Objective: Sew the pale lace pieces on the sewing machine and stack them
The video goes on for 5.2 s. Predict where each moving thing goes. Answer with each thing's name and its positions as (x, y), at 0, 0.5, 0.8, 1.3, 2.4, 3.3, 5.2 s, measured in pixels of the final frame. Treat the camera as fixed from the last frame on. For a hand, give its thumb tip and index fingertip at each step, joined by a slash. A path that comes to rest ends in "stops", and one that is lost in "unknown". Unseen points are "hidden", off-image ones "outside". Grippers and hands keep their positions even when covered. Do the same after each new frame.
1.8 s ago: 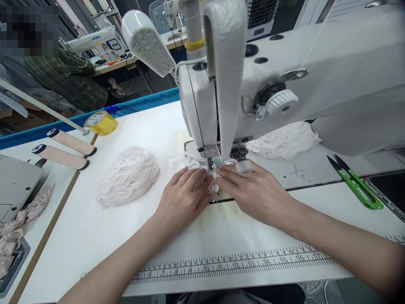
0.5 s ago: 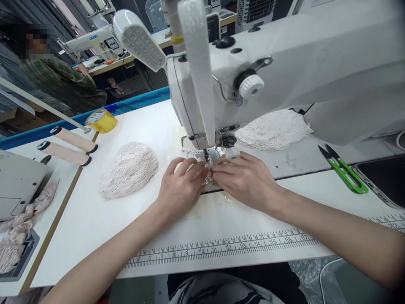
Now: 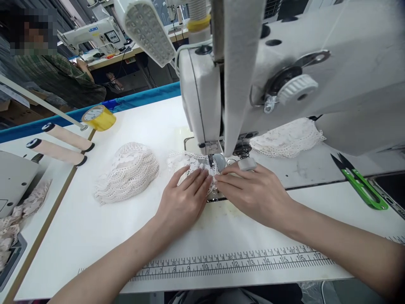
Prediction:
pale lace piece: (197, 167) (197, 164) (195, 163) (197, 165) (192, 154) (152, 238) hidden
left hand: (207, 189)/(215, 178) (206, 185)/(215, 174) (207, 182)/(214, 171) (210, 191)/(215, 181) (207, 177)/(210, 162) (147, 225)/(147, 217) unknown
right hand: (227, 178)/(220, 186) (227, 176)/(219, 181) (227, 175)/(216, 177) (223, 179)/(216, 178) (228, 169)/(223, 169) (153, 217)/(179, 227) (270, 140)/(265, 143)

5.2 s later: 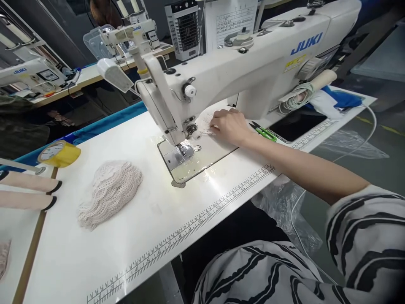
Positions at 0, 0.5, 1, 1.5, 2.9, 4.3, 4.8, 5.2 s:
pale lace piece: (208, 123) (211, 157) (204, 197) (196, 196) (191, 188) (199, 182) (195, 174) (196, 171)
right hand: (213, 124)/(212, 128) (212, 165)/(210, 170) (211, 179)/(212, 187) (204, 176)/(197, 164) (196, 170)/(190, 168) (189, 158)/(190, 163) (194, 159)/(190, 156) (194, 156)/(191, 154)

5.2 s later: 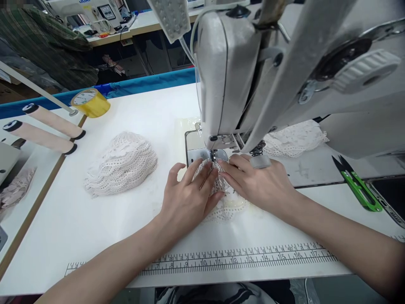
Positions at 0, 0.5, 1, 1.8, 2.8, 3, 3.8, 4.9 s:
pale lace piece: (221, 193) (222, 189) (221, 186) (219, 175) (217, 169) (216, 168) (213, 159) (212, 164)
left hand: (221, 187)/(218, 170) (221, 186)/(218, 168) (219, 183)/(217, 166) (200, 180)/(207, 188) (214, 193)/(224, 181) (214, 193)/(223, 181) (209, 176)/(219, 167) (211, 187)/(220, 177)
right hand: (227, 170)/(223, 163) (230, 169)/(222, 161) (231, 166)/(221, 157) (231, 187)/(228, 184) (234, 183)/(226, 186) (233, 182)/(226, 187) (229, 167)/(222, 168) (229, 172)/(222, 175)

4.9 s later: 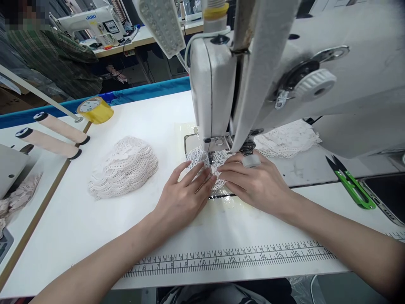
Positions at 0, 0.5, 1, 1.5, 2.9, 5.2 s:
pale lace piece: (210, 165) (206, 156) (205, 157) (199, 149) (214, 182) (218, 186)
left hand: (209, 188)/(217, 178) (208, 178)/(217, 169) (210, 185)/(215, 175) (209, 178)/(214, 168) (206, 178)/(213, 169) (205, 188)/(229, 175)
right hand: (226, 173)/(220, 176) (226, 165)/(219, 170) (222, 176)/(216, 172) (221, 172)/(217, 164) (229, 174)/(218, 171) (228, 184)/(219, 186)

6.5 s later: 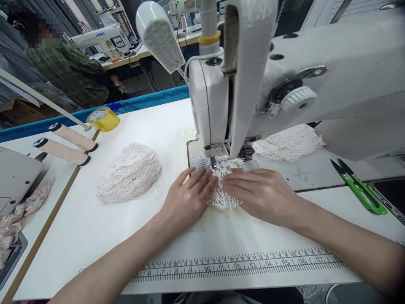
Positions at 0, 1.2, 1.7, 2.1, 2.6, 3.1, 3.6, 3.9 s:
pale lace piece: (220, 182) (215, 169) (211, 162) (212, 165) (205, 157) (197, 152) (181, 178) (191, 224)
left hand: (209, 191)/(218, 178) (211, 192)/(219, 183) (212, 187)/(217, 175) (213, 193)/(216, 181) (213, 185)/(214, 170) (212, 182)/(211, 164) (216, 203)/(218, 193) (200, 189)/(198, 180)
right hand: (238, 183)/(226, 190) (229, 181)/(222, 185) (231, 175)/(222, 177) (234, 178)/(220, 182) (232, 174)/(217, 172) (237, 167)/(226, 167) (239, 165)/(230, 166) (236, 167)/(226, 166)

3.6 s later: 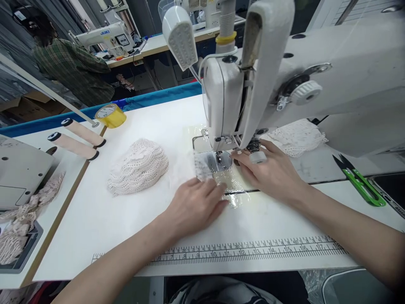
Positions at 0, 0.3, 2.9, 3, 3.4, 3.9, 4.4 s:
pale lace piece: (189, 171) (198, 214) hidden hidden hidden (204, 208) (210, 206)
left hand: (223, 194)/(224, 185) (207, 181)/(205, 173) unknown

